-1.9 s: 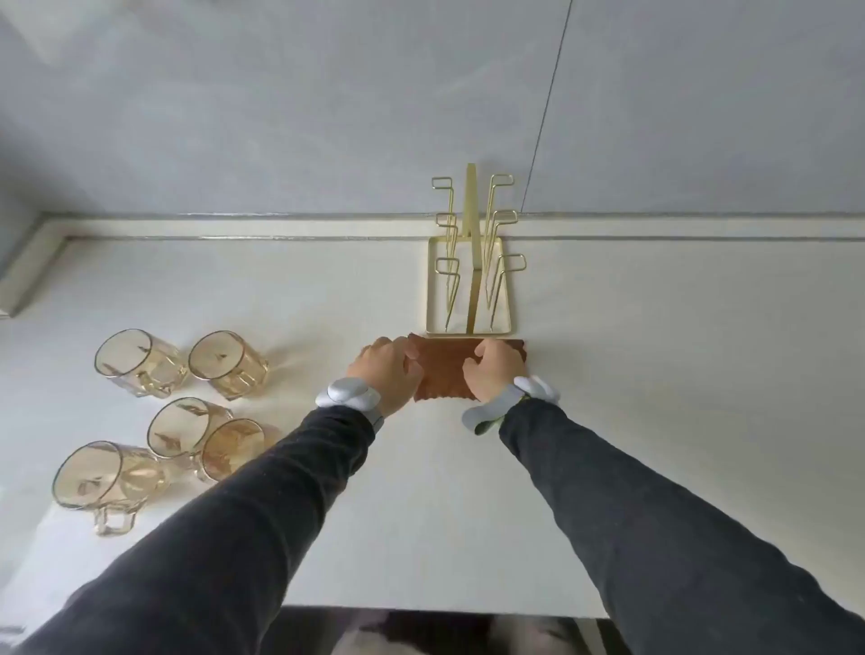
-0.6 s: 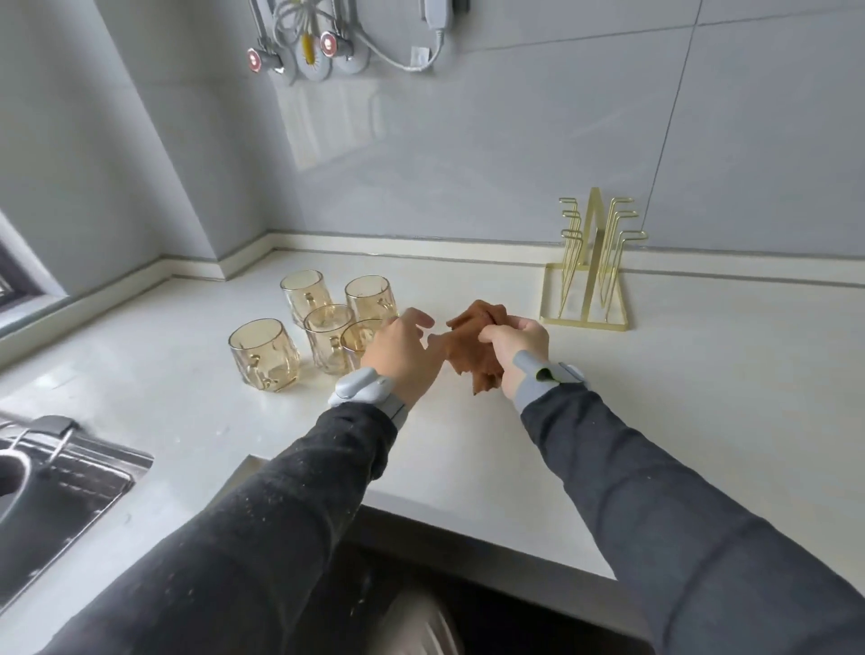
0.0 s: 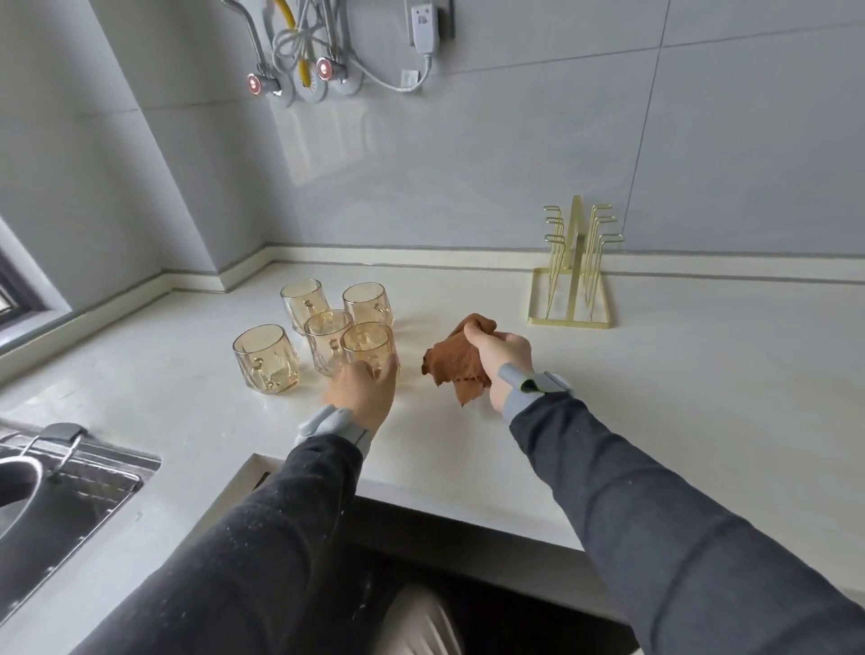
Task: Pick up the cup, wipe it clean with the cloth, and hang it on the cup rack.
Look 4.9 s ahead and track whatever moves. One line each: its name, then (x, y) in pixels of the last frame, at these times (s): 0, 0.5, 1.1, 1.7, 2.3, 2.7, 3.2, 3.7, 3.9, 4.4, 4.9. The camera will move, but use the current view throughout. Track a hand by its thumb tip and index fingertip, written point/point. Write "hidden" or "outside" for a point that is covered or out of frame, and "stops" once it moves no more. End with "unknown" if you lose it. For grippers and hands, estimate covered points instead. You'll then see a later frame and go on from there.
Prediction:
brown cloth: (458, 359) (492, 360) (578, 339) (581, 341) (586, 339) (575, 311) (556, 325) (554, 308) (554, 309) (554, 336) (557, 312)
amber glass cup with handle: (369, 350) (391, 345) (510, 317) (548, 318) (567, 315) (540, 327) (522, 314) (550, 315) (552, 315) (555, 325) (554, 316)
left hand: (385, 353)/(376, 394) (397, 351)/(413, 374) (494, 321)/(502, 345) (515, 319)/(530, 333) (549, 330)/(548, 339) (517, 295)/(540, 311) (523, 296)/(512, 302) (558, 313)/(539, 301) (560, 312)/(542, 301) (555, 312)/(544, 309) (553, 314)/(542, 305)
right hand: (465, 324)/(471, 344) (506, 343)/(509, 347) (596, 305)/(599, 316) (589, 312)/(587, 312) (586, 329)/(600, 316) (567, 321)/(581, 306) (555, 324)/(563, 309) (550, 330)/(547, 296) (549, 332)/(544, 297) (578, 354)/(555, 347) (552, 329)/(542, 300)

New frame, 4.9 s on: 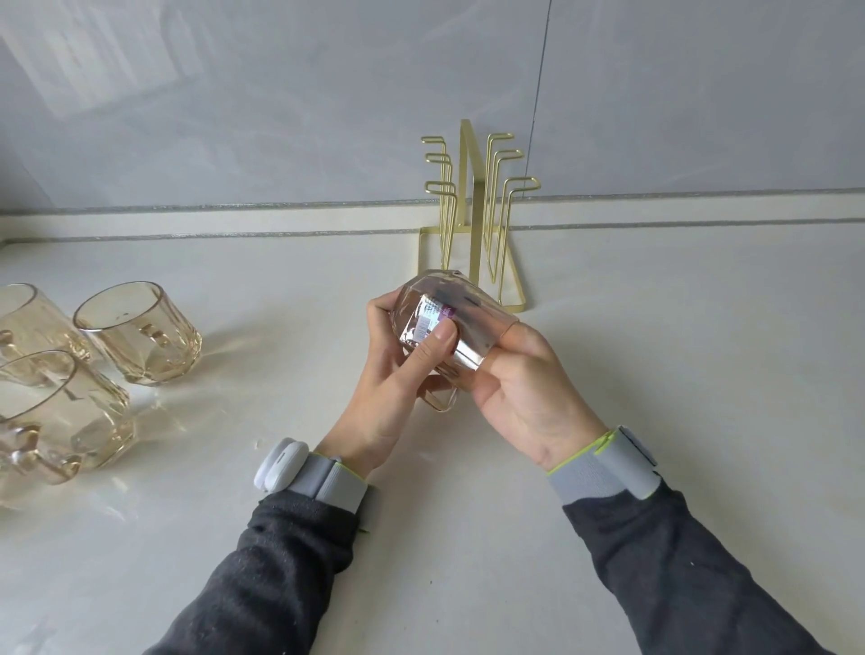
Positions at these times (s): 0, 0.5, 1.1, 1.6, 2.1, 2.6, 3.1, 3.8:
brown cloth: (454, 315) (459, 341) (458, 322) (461, 320) (442, 318) (444, 329) (442, 319) (441, 328)
amber glass cup with handle: (450, 320) (456, 331) (461, 315) (458, 314) (445, 315) (426, 310) (436, 316) (428, 309)
left hand: (448, 325)/(430, 304) (448, 322)/(436, 311) (446, 318)/(438, 282) (432, 310)/(446, 290) (445, 322)/(432, 292) (421, 321)/(400, 284) (420, 325)/(425, 305) (415, 328)/(405, 289)
right hand: (449, 344)/(429, 296) (474, 364)/(429, 309) (462, 336)/(441, 285) (468, 355)/(446, 288) (459, 347)/(430, 282) (449, 344)/(436, 309) (449, 353)/(426, 302) (446, 343)/(433, 300)

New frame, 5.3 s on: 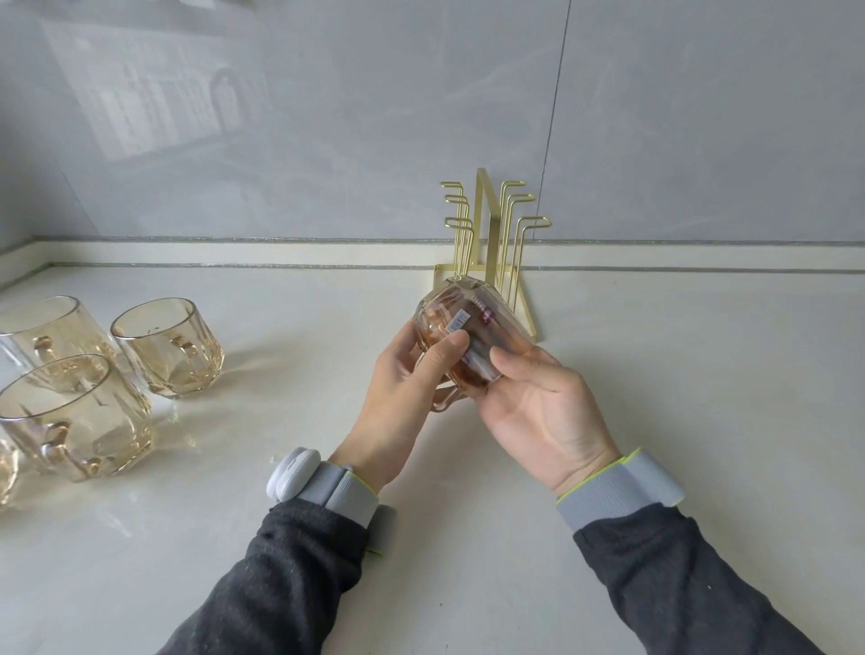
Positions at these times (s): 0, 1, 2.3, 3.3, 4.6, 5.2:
brown cloth: (473, 335) (474, 348) (466, 338) (466, 329) (467, 328) (482, 375)
amber glass cup with handle: (468, 330) (451, 323) (457, 333) (464, 332) (461, 326) (443, 322)
left hand: (468, 337)/(466, 331) (448, 329)/(454, 314) (443, 333)/(455, 329) (466, 338)/(462, 335) (460, 341)/(455, 322) (449, 334)/(432, 308)
right hand: (478, 348)/(452, 298) (495, 319)/(455, 300) (469, 353)/(443, 298) (464, 363)/(444, 300) (471, 356)/(447, 298) (472, 345)/(452, 321)

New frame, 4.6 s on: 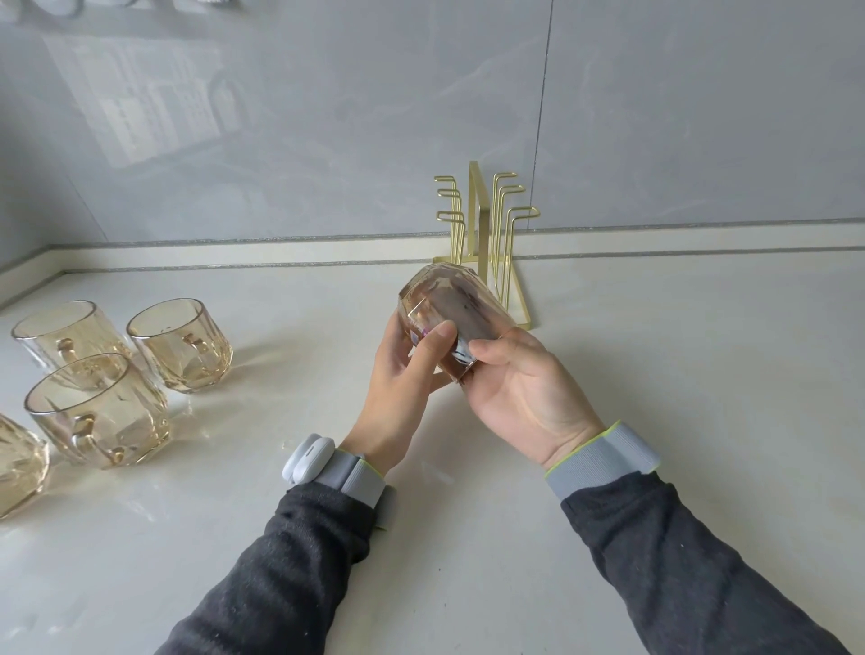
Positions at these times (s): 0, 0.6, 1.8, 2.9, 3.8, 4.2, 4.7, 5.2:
brown cloth: (457, 316) (474, 360) (451, 313) (470, 353) (449, 314) (473, 356) (449, 317) (459, 304)
amber glass cup with handle: (453, 315) (436, 312) (455, 316) (436, 309) (454, 317) (435, 308) (451, 317) (461, 310)
left hand: (450, 328)/(447, 311) (441, 323)/(425, 299) (456, 330)/(451, 310) (438, 319)/(431, 296) (449, 324)/(450, 310) (447, 317)/(405, 281) (444, 330)/(449, 307) (457, 324)/(447, 300)
right hand: (461, 342)/(437, 288) (462, 332)/(445, 311) (444, 378)/(422, 313) (461, 329)/(444, 309) (463, 333)/(439, 282) (465, 334)/(452, 313) (462, 346)/(439, 291) (450, 359)/(431, 300)

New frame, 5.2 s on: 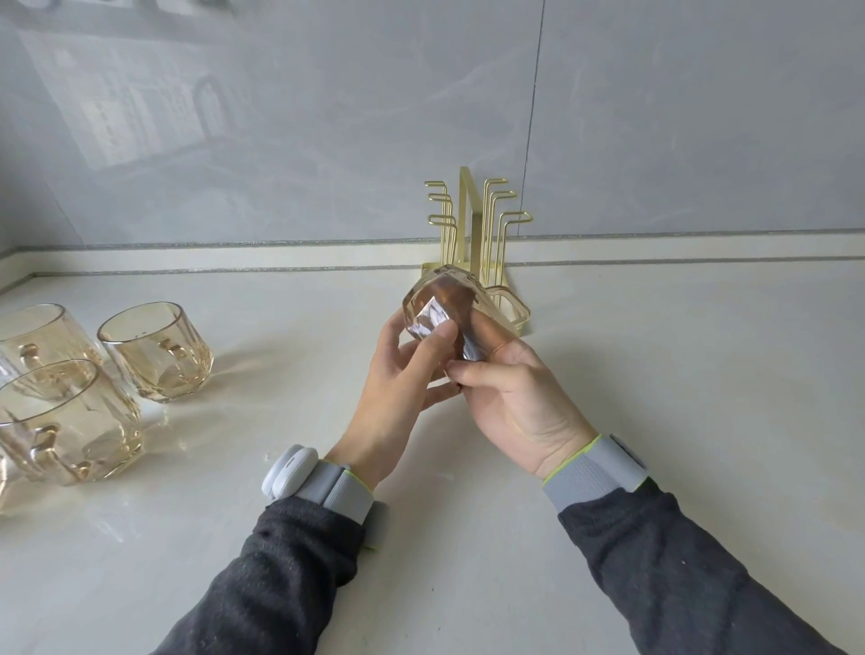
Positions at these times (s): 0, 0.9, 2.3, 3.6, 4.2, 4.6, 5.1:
brown cloth: (453, 308) (446, 321) (441, 323) (443, 313) (445, 326) (444, 326) (470, 368)
amber glass cup with handle: (454, 315) (448, 324) (445, 326) (444, 319) (444, 327) (441, 323) (422, 314)
left hand: (450, 328)/(439, 304) (448, 340)/(451, 325) (440, 344)/(448, 336) (454, 336)/(442, 317) (451, 347)/(450, 334) (443, 349)/(444, 326) (434, 337)/(419, 311)
right hand: (444, 365)/(423, 303) (455, 338)/(436, 296) (454, 342)/(435, 288) (440, 370)/(418, 318) (446, 349)/(422, 307) (455, 336)/(425, 297) (455, 341)/(429, 322)

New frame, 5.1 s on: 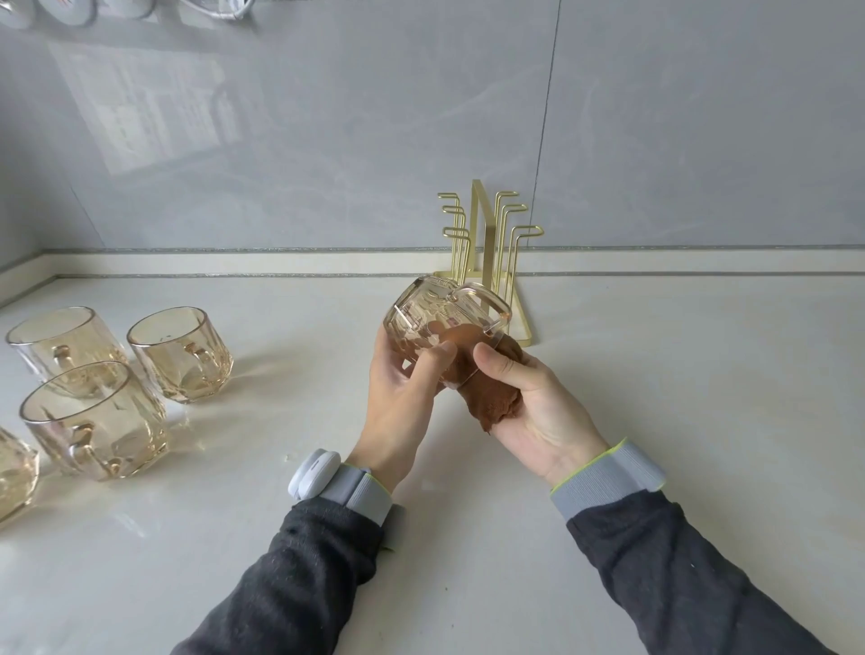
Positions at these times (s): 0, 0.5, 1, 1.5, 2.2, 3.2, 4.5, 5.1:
brown cloth: (484, 377) (462, 341) (458, 337) (469, 363) (520, 326) (480, 349) (469, 359) (523, 330)
amber glass cup with handle: (438, 324) (454, 336) (458, 337) (436, 330) (416, 333) (423, 338) (406, 333) (414, 333)
left hand: (449, 346)/(434, 321) (461, 358)/(454, 332) (461, 357)/(464, 336) (449, 345)/(421, 318) (445, 343)/(395, 321) (455, 380)/(401, 312) (448, 359)/(381, 307) (451, 364)/(390, 303)
right hand: (470, 351)/(444, 331) (477, 358)/(445, 316) (473, 354)/(440, 310) (476, 340)/(447, 327) (499, 333)/(510, 311) (479, 370)/(456, 314) (475, 373)/(447, 315) (530, 333)/(515, 307)

